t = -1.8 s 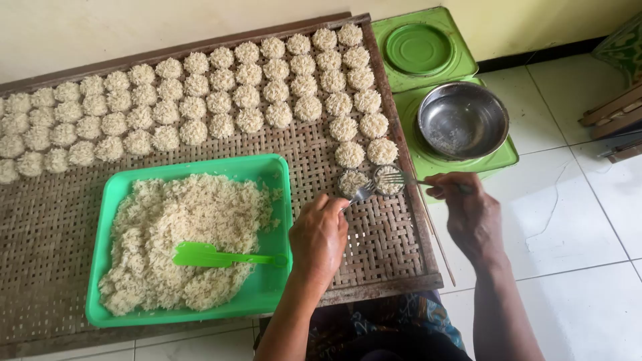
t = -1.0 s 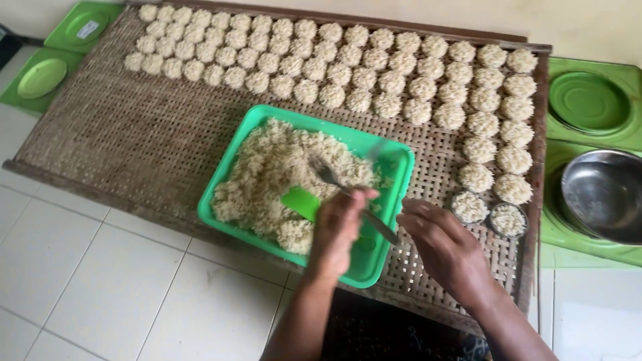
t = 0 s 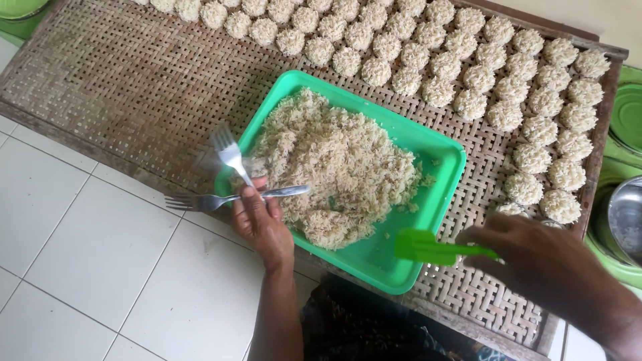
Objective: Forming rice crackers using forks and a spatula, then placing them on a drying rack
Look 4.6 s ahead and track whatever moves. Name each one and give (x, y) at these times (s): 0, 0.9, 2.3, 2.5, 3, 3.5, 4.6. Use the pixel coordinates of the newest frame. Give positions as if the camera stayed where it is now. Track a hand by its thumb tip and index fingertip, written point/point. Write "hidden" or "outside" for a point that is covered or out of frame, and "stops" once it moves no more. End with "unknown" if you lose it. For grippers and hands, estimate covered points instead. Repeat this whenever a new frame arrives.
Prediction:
metal fork: (237, 163) (252, 186) (320, 200) (321, 200) (323, 199) (325, 200) (472, 222)
metal fork: (237, 198) (252, 215) (300, 226) (301, 227) (302, 226) (304, 228) (426, 239)
green plastic spatula: (441, 250) (369, 186) (370, 226) stops
left hand: (249, 190)/(258, 183) (260, 202)/(270, 195) (322, 218)/(334, 215) (323, 219)/(336, 215) (324, 218)/(337, 214) (326, 219)/(337, 222) (452, 248)/(462, 247)
right hand: (472, 261)/(461, 249) (391, 206)/(382, 198) (387, 163)/(379, 134) (392, 173)/(387, 160) (352, 181)/(355, 159) (399, 163)/(392, 151) (460, 198)/(457, 180)

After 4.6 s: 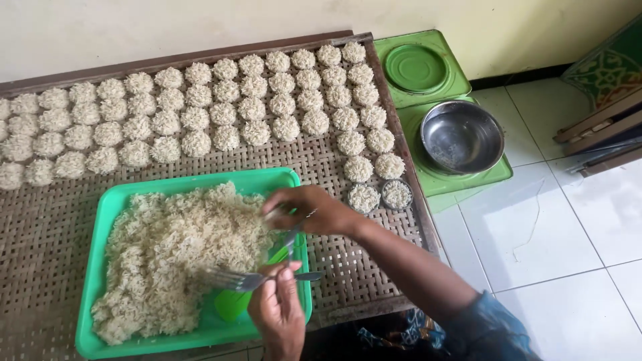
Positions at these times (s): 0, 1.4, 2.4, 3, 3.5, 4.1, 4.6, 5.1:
metal fork: (292, 241) hidden (280, 290) (288, 307) (300, 285) (311, 274) (316, 275) (307, 275)
metal fork: (264, 279) (306, 264) (242, 334) (265, 332) (274, 319) (285, 307) (288, 305) (269, 315)
left hand: (289, 271)/(297, 265) (323, 265)/(324, 260) (263, 316)/(267, 308) (276, 321)/(284, 312) (296, 304)/(307, 296) (310, 294)/(317, 286) (314, 293)/(322, 287) (291, 301)/(298, 294)
right hand: (278, 226)/(263, 215) (355, 200)/(353, 195) (175, 300)/(135, 279) (225, 260)/(192, 270) (378, 204)/(362, 193) (397, 186)/(395, 184) (398, 193)/(399, 192) (230, 201)/(226, 198)

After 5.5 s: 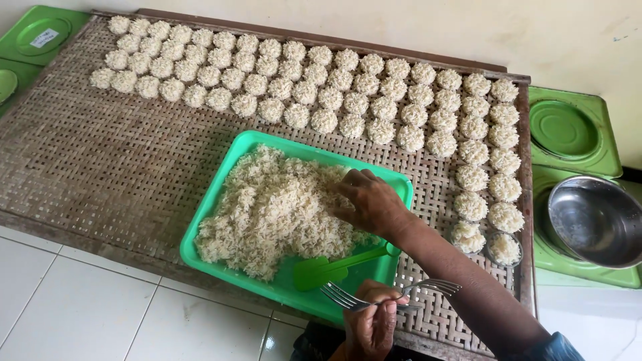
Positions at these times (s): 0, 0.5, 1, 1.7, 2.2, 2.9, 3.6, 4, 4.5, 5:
metal fork: (417, 286) (406, 286) (386, 287) (393, 282) (396, 279) (399, 279) (458, 272) (468, 268) (462, 268) (467, 271)
metal fork: (371, 305) (360, 303) (355, 306) (365, 305) (368, 303) (368, 302) (423, 291) (435, 289) stops
left hand: (394, 303)/(400, 297) (392, 302)/(399, 294) (380, 300)/(391, 299) (387, 300)/(396, 297) (391, 298)/(398, 296) (392, 298)/(399, 294) (449, 297)/(454, 294) (459, 295)/(465, 290) (455, 293)/(459, 289) (460, 295)/(463, 290)
right hand: (331, 211)/(328, 186) (356, 204)/(354, 195) (497, 235)/(491, 222) (542, 248)/(547, 252) (562, 257)/(545, 243) (552, 253)/(556, 246) (556, 250)/(558, 244) (580, 263)/(559, 258) (549, 275)/(538, 270) (545, 254)/(558, 261)

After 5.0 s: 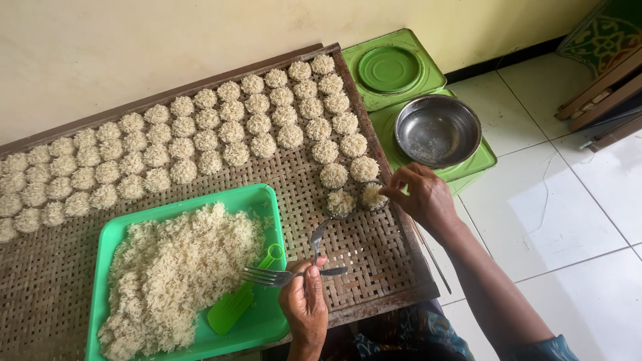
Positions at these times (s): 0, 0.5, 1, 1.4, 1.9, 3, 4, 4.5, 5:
metal fork: (316, 245) (328, 232) (353, 215) (355, 213) (352, 212) (357, 215) (365, 208) (357, 209) (348, 216)
metal fork: (297, 276) (307, 262) (400, 215) (461, 210) (417, 194) (433, 205) (425, 201) (433, 205) (416, 204)
left hand: (316, 269)/(322, 261) (328, 258)/(333, 249) (348, 238)/(353, 224) (343, 234)/(344, 223) (340, 232)/(340, 221) (344, 236)/(345, 226) (353, 225)/(353, 215) (342, 230)/(343, 219) (335, 238)/(334, 227)
right hand: (383, 191)/(396, 190) (390, 203)/(379, 201) (445, 226)/(437, 225) (487, 216)/(490, 208) (432, 207)/(437, 199) (452, 213)/(453, 204) (442, 206)/(444, 202) (454, 211)/(455, 203) (435, 212)/(439, 204)

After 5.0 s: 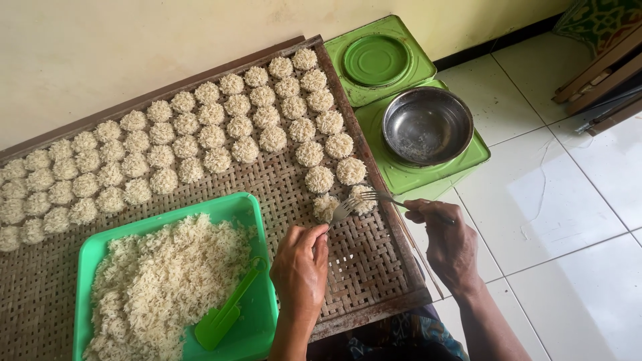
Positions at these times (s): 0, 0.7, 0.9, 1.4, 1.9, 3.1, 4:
metal fork: (336, 218) (337, 219) (323, 219) (329, 224) (337, 226) (336, 204) (333, 221)
metal fork: (404, 206) (393, 209) (389, 209) (392, 217) (407, 211) (392, 197) (392, 211)
left hand: (323, 241)/(322, 230) (323, 240)/(322, 230) (308, 241)/(306, 232) (315, 248)/(315, 235) (325, 247)/(325, 235) (324, 223)/(327, 216) (321, 242)/(320, 231)
right hand: (425, 213)/(428, 205) (413, 220)/(412, 212) (406, 219)/(409, 210) (417, 226)/(413, 217) (429, 220)/(432, 212) (417, 202)/(409, 199) (414, 216)/(414, 207)

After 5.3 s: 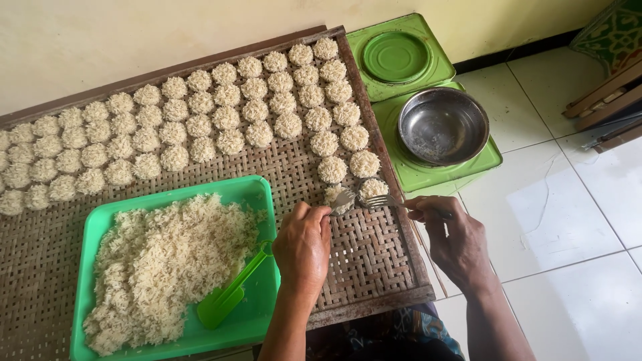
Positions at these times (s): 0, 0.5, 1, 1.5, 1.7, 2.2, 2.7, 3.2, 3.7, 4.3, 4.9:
metal fork: (336, 204) (345, 204) (345, 210) (352, 216) (353, 215) (358, 207) (349, 201) (347, 202) (355, 195) (347, 212) (315, 214)
metal fork: (407, 206) (403, 195) (413, 208) (409, 208) (432, 207) (431, 203) (412, 193) (404, 198) (416, 191) (426, 206) (385, 208)
left hand: (324, 222)/(326, 215) (331, 221)/(334, 214) (330, 229)/(330, 220) (337, 235)/(336, 224) (341, 234)/(340, 222) (344, 225)/(343, 214) (333, 219)/(334, 212) (331, 220)/(333, 214) (339, 208)/(341, 202) (332, 229)/(332, 219) (299, 236)/(299, 226)
right hand: (428, 209)/(420, 203) (419, 200)/(412, 194) (430, 216)/(432, 209) (424, 216)/(425, 205) (454, 213)/(454, 207) (449, 209)/(450, 205) (432, 200)/(426, 196) (413, 206)/(406, 200) (437, 197)/(429, 191) (443, 214)/(446, 205) (411, 214)/(407, 210)

